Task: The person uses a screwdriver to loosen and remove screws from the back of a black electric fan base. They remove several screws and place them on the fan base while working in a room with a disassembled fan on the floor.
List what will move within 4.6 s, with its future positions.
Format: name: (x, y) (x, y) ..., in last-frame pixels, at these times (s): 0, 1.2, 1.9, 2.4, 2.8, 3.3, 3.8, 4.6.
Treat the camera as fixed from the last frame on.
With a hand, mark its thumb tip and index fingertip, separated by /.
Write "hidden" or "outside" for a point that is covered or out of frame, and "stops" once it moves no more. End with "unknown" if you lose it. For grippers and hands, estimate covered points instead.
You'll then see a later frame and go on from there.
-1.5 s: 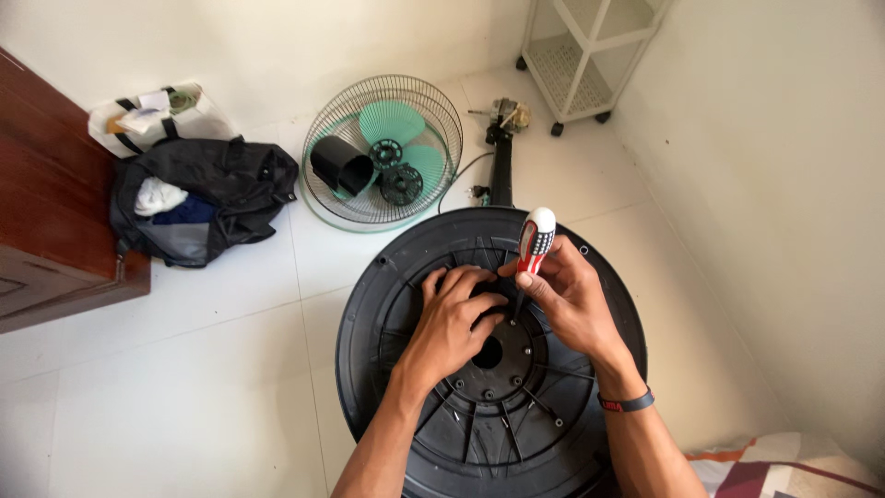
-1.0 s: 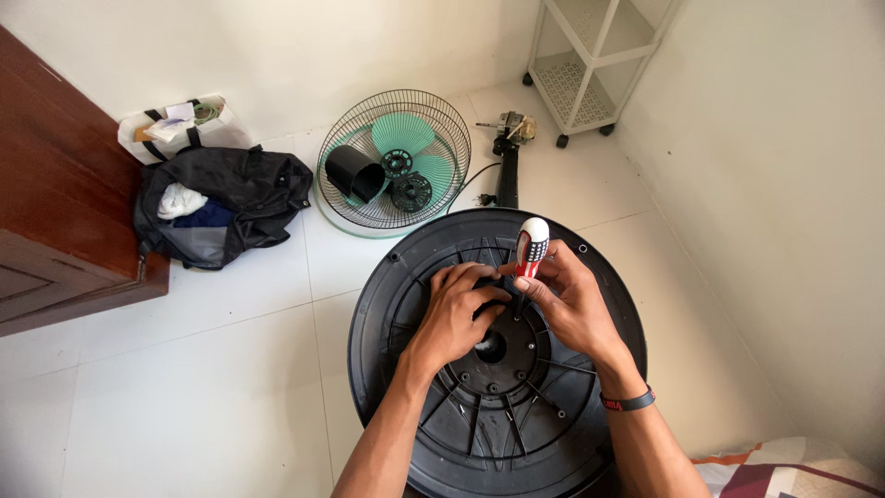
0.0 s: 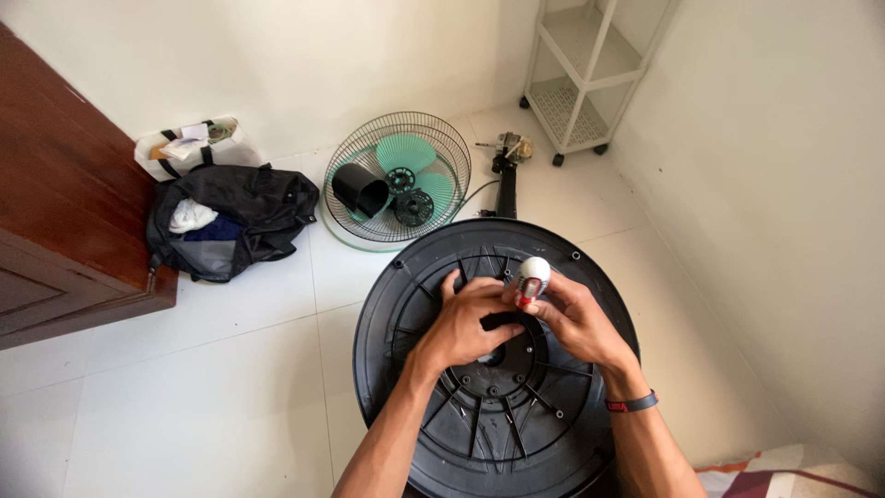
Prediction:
screwdriver with stars-and-stripes handle: (530, 285) (561, 269) (512, 267) (465, 278) (494, 270) (511, 267) (510, 270) (487, 288)
left hand: (517, 334)/(515, 311) (455, 298)/(480, 275) (441, 321)/(436, 314) (444, 333)/(415, 338) (463, 312)/(464, 296) (454, 304)/(466, 296) stops
right hand: (523, 306)/(517, 295) (543, 273)/(564, 275) (501, 276)/(519, 283) (458, 289)/(469, 290) (483, 271)/(493, 278) (501, 276)/(500, 255) (496, 283)/(495, 254) (478, 309)/(472, 267)

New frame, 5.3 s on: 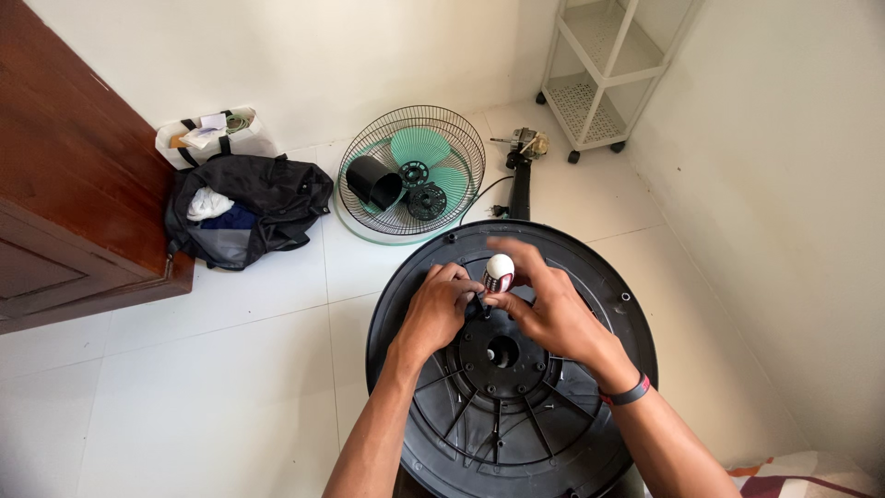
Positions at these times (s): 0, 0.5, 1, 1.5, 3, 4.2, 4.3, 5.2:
left hand: (467, 297)/(479, 290) (474, 298)/(479, 287) (501, 306)/(508, 274) (499, 304)/(481, 282) (495, 297)/(491, 270) (503, 313)/(505, 284) (504, 306)/(504, 280) (498, 299)/(494, 269)
right hand: (489, 301)/(491, 244) (482, 308)/(484, 269) (483, 305)/(485, 265) (485, 310)/(475, 273) (487, 303)/(477, 273) (486, 297)/(487, 271) (488, 293)/(486, 273) (489, 298)/(482, 267)

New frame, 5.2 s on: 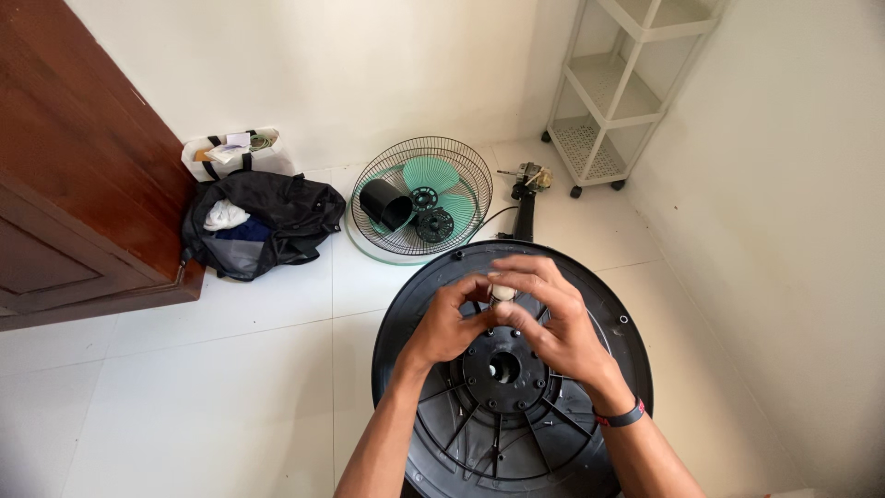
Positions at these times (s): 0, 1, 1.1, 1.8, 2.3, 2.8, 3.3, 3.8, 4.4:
screwdriver with stars-and-stripes handle: (502, 297) (500, 293) (500, 293) (498, 293) (500, 300) (500, 301) (501, 302) (513, 293) (529, 295)
left hand: (507, 316)/(504, 288) (505, 318)/(505, 297) (507, 319)/(505, 295) (503, 316)/(500, 281) (508, 317)/(499, 287) (508, 322)/(501, 291) (508, 320)/(501, 294) (492, 336)/(493, 311) (487, 338)/(490, 333)
right hand: (501, 312)/(496, 282) (502, 304)/(499, 270) (499, 312)/(499, 273) (499, 312)/(509, 252) (495, 325)/(512, 257) (493, 323)/(510, 253) (492, 320)/(504, 253) (497, 313)/(498, 270) (517, 308)/(523, 282)

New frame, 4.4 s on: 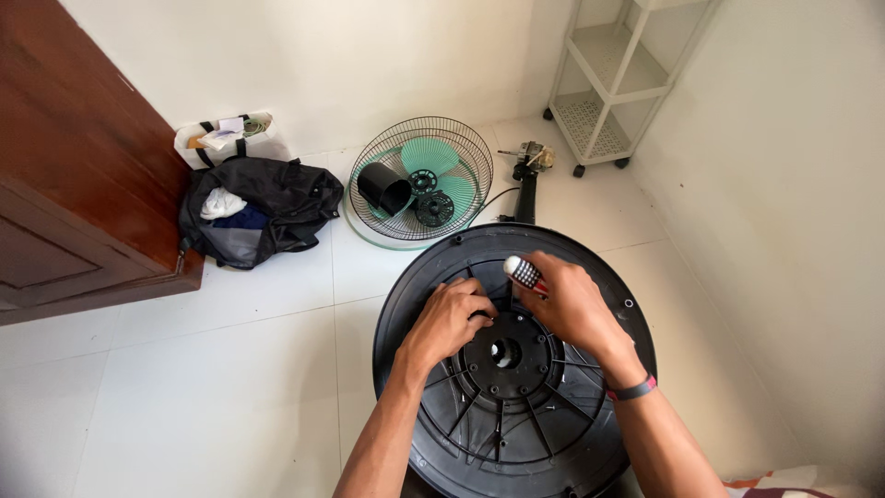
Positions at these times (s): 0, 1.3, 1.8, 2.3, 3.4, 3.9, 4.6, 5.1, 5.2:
screwdriver with stars-and-stripes handle: (530, 278) (538, 295) (504, 293) (538, 261) (536, 279) (525, 283) (499, 285) (506, 281) (508, 280)
small silver screw: (489, 320) (487, 299) hidden hidden hidden hidden hidden hidden hidden
left hand: (488, 322)/(490, 317) (484, 296)/(483, 291) (462, 314)/(453, 312) (456, 305)/(452, 300) (484, 305)/(484, 299) (484, 301)/(482, 298) (507, 304)/(508, 287) (509, 298)/(520, 273) (508, 297)/(516, 272)
right hand: (518, 291)/(523, 265) (537, 311)/(537, 284) (509, 300)/(504, 277) (508, 271)/(522, 253) (503, 290)/(519, 274) (493, 300)/(508, 268) (485, 299)/(495, 265) (497, 291)/(508, 264) (498, 290)/(509, 266)

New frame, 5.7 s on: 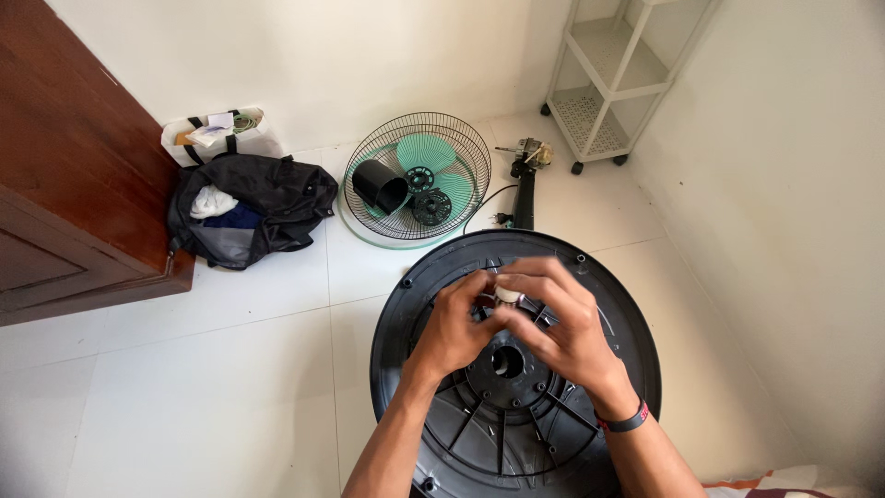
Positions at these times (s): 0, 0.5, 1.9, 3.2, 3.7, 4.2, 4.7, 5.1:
right hand: (500, 316)/(506, 285) (508, 309)/(506, 290) (518, 300)/(502, 274) (506, 302)/(493, 273) (503, 304)/(505, 267) (512, 302)/(509, 275) stops

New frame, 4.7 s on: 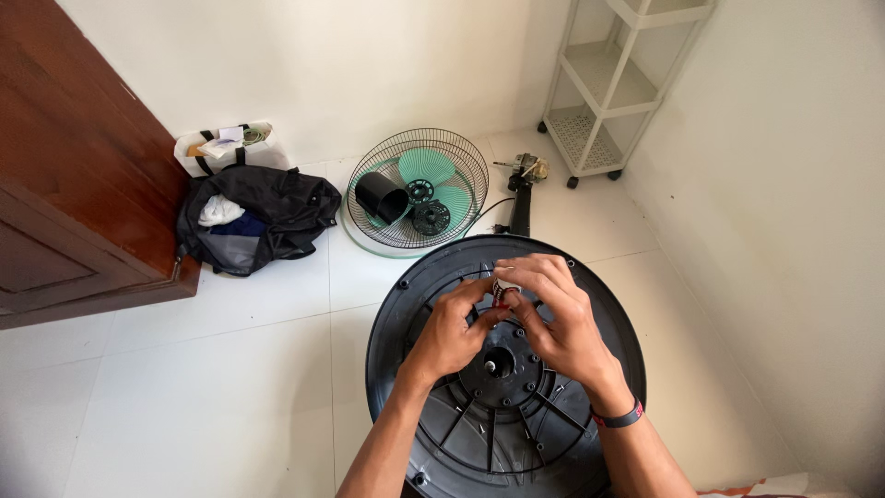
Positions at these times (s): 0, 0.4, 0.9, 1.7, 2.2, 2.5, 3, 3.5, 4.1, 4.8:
screwdriver with stars-and-stripes handle: (505, 292) (502, 292) (503, 294) (500, 296) (523, 276) (519, 284) (521, 284) (520, 288) (525, 289) (519, 293)
left hand: (510, 311)/(508, 282) (510, 315)/(503, 294) (509, 314)/(505, 288) (506, 317)/(487, 295) (490, 334)/(491, 321) stops
right hand: (508, 298)/(500, 273) (508, 297)/(498, 274) (509, 302)/(497, 279) (490, 318)/(493, 272) (506, 296)/(517, 255) (506, 301)/(513, 262) (506, 302)/(523, 262) (504, 307)/(519, 264) (506, 308)/(522, 266) (505, 313)/(514, 271)

